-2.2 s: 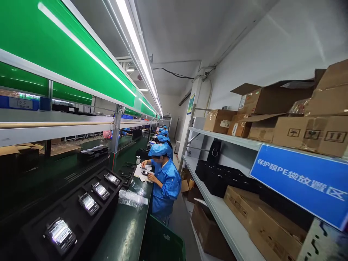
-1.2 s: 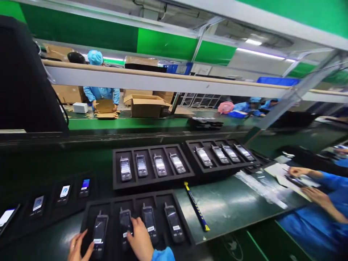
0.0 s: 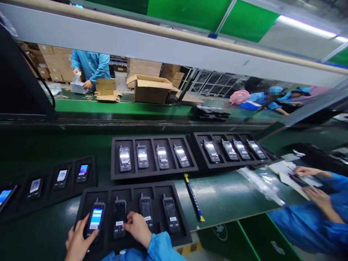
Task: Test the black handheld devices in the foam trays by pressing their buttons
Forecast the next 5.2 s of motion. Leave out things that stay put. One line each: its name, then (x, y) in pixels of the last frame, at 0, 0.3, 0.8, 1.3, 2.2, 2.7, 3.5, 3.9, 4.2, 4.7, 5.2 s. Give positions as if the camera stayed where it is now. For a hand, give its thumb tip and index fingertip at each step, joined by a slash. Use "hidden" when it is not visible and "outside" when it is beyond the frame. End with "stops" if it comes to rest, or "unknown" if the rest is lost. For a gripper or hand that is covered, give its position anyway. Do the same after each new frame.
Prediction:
left hand: (93, 227)/(88, 215) (92, 227)/(87, 216) (92, 227)/(88, 215) (94, 210)/(90, 201) (98, 207)/(94, 199) (94, 215)/(91, 203) (141, 220)/(130, 208) unknown
right hand: (125, 229)/(126, 222) (124, 229)/(125, 224) (124, 228)/(125, 223) (128, 209)/(129, 195) (126, 210)/(122, 198) (122, 216)/(122, 198) (176, 213)/(174, 210) (178, 227)/(173, 215) stops

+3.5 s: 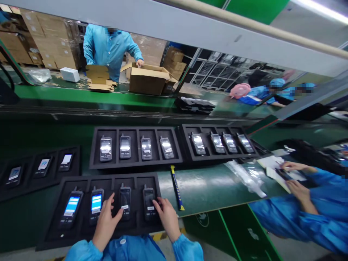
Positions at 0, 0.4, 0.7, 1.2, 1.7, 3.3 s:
right hand: (154, 201)/(154, 198) (156, 213)/(153, 202) (156, 216)/(154, 203) (155, 215)/(154, 203) (156, 215)/(154, 203) (157, 201)/(153, 189)

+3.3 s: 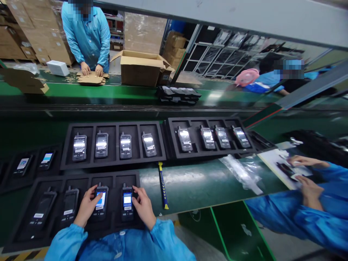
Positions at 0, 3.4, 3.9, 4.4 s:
black foam tray with four handheld devices: (83, 207) (202, 190) (206, 185) (206, 185)
left hand: (101, 193)/(97, 186) (167, 215)/(163, 198) unknown
right hand: (135, 199)/(132, 187) (216, 206)/(217, 211) (139, 219)/(137, 221) (86, 216)/(90, 196)

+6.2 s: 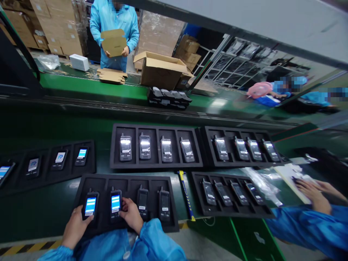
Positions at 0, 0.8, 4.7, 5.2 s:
right hand: (121, 215)/(120, 199) (118, 195)/(119, 187) unknown

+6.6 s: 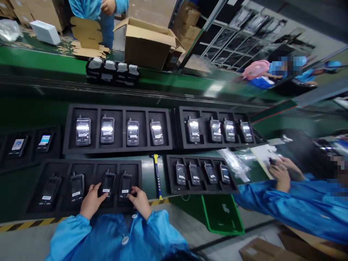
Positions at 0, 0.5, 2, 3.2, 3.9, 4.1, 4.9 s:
left hand: (105, 191)/(100, 183) (106, 191)/(101, 183) (106, 191)/(101, 183) (111, 177)/(105, 169) (107, 182)/(102, 172) (108, 183)/(103, 171) (104, 184)/(102, 172)
right hand: (129, 195)/(130, 188) (128, 194)/(130, 189) (127, 194)/(129, 189) (130, 179)/(127, 171) (130, 186)/(128, 171) (130, 187)/(128, 171) (130, 194)/(130, 173)

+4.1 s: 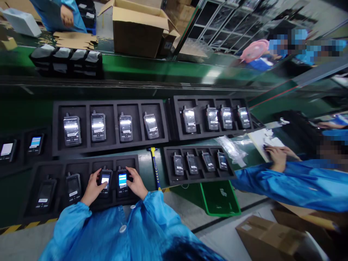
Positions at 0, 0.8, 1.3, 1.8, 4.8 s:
black foam tray with four handheld devices: (87, 186) (87, 186) (87, 186) (87, 186) (196, 169)
right hand: (128, 182)/(125, 167) (128, 190)/(128, 169) (128, 190)/(127, 169) (127, 177)/(126, 167) (249, 180)/(238, 170)

